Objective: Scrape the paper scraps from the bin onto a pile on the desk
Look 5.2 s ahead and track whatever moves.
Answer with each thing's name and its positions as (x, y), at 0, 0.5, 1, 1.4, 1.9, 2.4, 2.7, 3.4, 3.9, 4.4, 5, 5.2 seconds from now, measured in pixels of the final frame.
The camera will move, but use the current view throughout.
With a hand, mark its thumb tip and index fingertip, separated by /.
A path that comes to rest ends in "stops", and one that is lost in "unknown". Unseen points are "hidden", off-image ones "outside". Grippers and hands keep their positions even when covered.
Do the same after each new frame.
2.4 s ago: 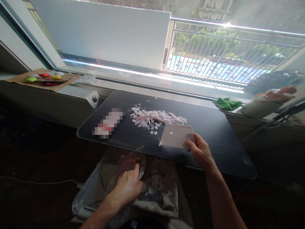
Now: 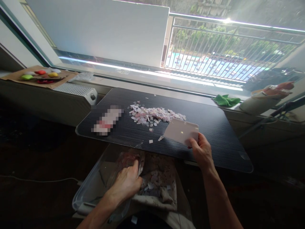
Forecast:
white plastic scraper: (181, 132) (173, 138) (170, 135) (170, 141) (170, 138) (186, 133) (184, 133) (158, 151) (158, 154) (184, 140) (167, 124) (164, 126)
patterned fabric bin with paper scraps: (157, 182) (157, 182) (149, 178) (149, 178) (151, 179) (153, 184) (153, 185) (148, 184) (147, 184) (163, 192) (172, 189) (171, 188)
clear plastic bin: (108, 181) (107, 182) (99, 183) (96, 184) (98, 183) (106, 181) (104, 183) (99, 182) (97, 184) (111, 187) (121, 183) (121, 182)
left hand: (136, 177)/(138, 169) (137, 177)/(138, 167) (128, 176)/(131, 165) (126, 174)/(130, 164) (128, 175)/(132, 164) (133, 176)/(133, 162) (130, 180)/(131, 163) (127, 178)/(127, 165) (131, 176)/(126, 165) (140, 186)/(141, 174) (147, 183)/(148, 165) (147, 183)/(148, 164)
right hand: (189, 138)/(189, 133) (184, 142)/(183, 136) (180, 140)/(177, 134) (181, 145)/(179, 139) (180, 144)/(178, 139) (194, 142)/(194, 136) (191, 144)/(192, 139) (168, 164)/(169, 156) (168, 164)/(167, 157) (191, 153)/(193, 146) (176, 130)/(174, 126) (173, 130)/(171, 127)

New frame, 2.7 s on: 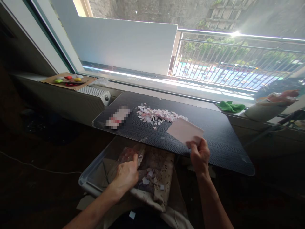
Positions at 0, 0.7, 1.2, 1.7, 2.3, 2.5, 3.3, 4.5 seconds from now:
white plastic scraper: (185, 132) (160, 146) (160, 150) (185, 138) (170, 124) (167, 125) (165, 124) (167, 129)
patterned fabric bin with paper scraps: (153, 178) (149, 177) (149, 177) (163, 185) (171, 183) (170, 182) (169, 182) (168, 184)
clear plastic bin: (111, 170) (107, 168) (106, 170) (117, 174) (126, 172) (125, 172) (126, 172) (123, 171)
left hand: (133, 170)/(135, 156) (131, 168)/(132, 158) (134, 168)/(131, 158) (142, 176)/(143, 167) (149, 175)/(151, 160) (149, 176)/(151, 160) (149, 176)/(150, 163) (148, 174)/(148, 160)
right hand: (192, 141)/(193, 138) (168, 158)/(170, 152) (169, 160)/(168, 153) (191, 149)/(193, 144) (178, 129)/(177, 126) (175, 129)/(174, 126) (173, 129)/(171, 128) (177, 133)/(175, 128)

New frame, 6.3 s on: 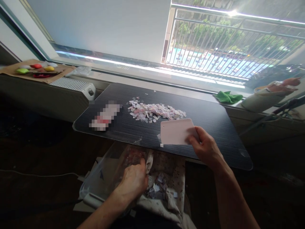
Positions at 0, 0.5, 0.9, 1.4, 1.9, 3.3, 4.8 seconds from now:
white plastic scraper: (177, 132) (176, 137) (175, 137) (178, 133) (174, 139) (161, 134) (172, 117)
patterned fabric bin with paper scraps: (163, 185) (163, 185) (163, 185) (170, 188) (170, 188) (168, 187) (166, 184)
left hand: (143, 176)/(142, 163) (142, 174)/(143, 166) (142, 174)/(142, 165) (148, 179)/(148, 165) (147, 179)/(148, 167) (147, 178)/(148, 164) (143, 179)/(144, 167)
right hand: (189, 137)/(186, 132) (189, 140)/(186, 136) (187, 141)/(184, 137) (183, 143)/(186, 140) (180, 148)/(182, 146) (171, 141)/(170, 137) (179, 125)/(179, 121)

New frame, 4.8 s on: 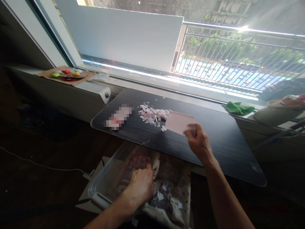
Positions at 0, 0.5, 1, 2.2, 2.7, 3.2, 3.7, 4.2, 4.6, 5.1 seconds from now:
white plastic scraper: (181, 123) (183, 124) (177, 128) (179, 130) (176, 130) (171, 130) (178, 141) (176, 138) (179, 123) (188, 137)
patterned fabric bin with paper scraps: (170, 190) (160, 184) (159, 185) (160, 185) (161, 185) (160, 185) (157, 181) (158, 181) (166, 187) (165, 186)
clear plastic bin: (122, 176) (111, 174) (112, 173) (109, 178) (113, 173) (112, 173) (109, 172) (110, 172) (119, 174) (119, 172)
left hand: (148, 181)/(149, 169) (138, 175)/(139, 165) (140, 173)/(140, 166) (137, 176)/(138, 163) (141, 172)/(141, 162) (140, 172)/(140, 161) (137, 168)/(138, 164) (138, 170)/(139, 163) (147, 175)/(147, 162) (146, 173)/(146, 165)
right hand: (187, 131)/(187, 127) (192, 132)/(191, 129) (187, 133)/(185, 130) (190, 135)/(187, 131) (186, 135)/(183, 131) (183, 136)/(180, 132) (189, 145)/(187, 141) (187, 143)/(185, 139) (184, 131)/(185, 127) (198, 142)/(197, 138)

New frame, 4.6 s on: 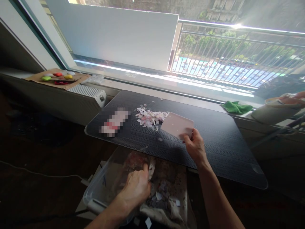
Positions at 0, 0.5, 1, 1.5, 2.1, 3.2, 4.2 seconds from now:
white plastic scraper: (177, 126) (187, 140) (185, 146) (183, 144) (182, 144) (164, 129) (153, 141)
left hand: (146, 182)/(147, 167) (145, 180)/(145, 171) (145, 179)/(145, 173) (145, 179)/(145, 172) (145, 179)/(145, 170) (146, 181)/(147, 166) (146, 181)/(146, 162)
right hand: (183, 134)/(184, 130) (198, 145)/(196, 141) (196, 152)/(194, 147) (194, 152)/(192, 148) (193, 150)/(191, 146) (172, 136)/(173, 135) (164, 149)/(164, 147)

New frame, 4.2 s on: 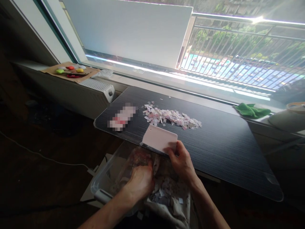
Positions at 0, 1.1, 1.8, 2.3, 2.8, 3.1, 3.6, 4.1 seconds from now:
white plastic scraper: (160, 139) (191, 144) (169, 134) (169, 131) (166, 127) (164, 133) (164, 127) (159, 134)
left hand: (150, 178)/(150, 159) (150, 178)/(151, 166) (150, 178)/(152, 160) stops
right hand: (170, 148)/(170, 146) (192, 158)/(196, 156) (177, 145)/(176, 143) (177, 142)/(175, 139) (174, 138)/(172, 134) (174, 141)/(171, 138) (174, 138)/(171, 135) (170, 143)/(168, 140)

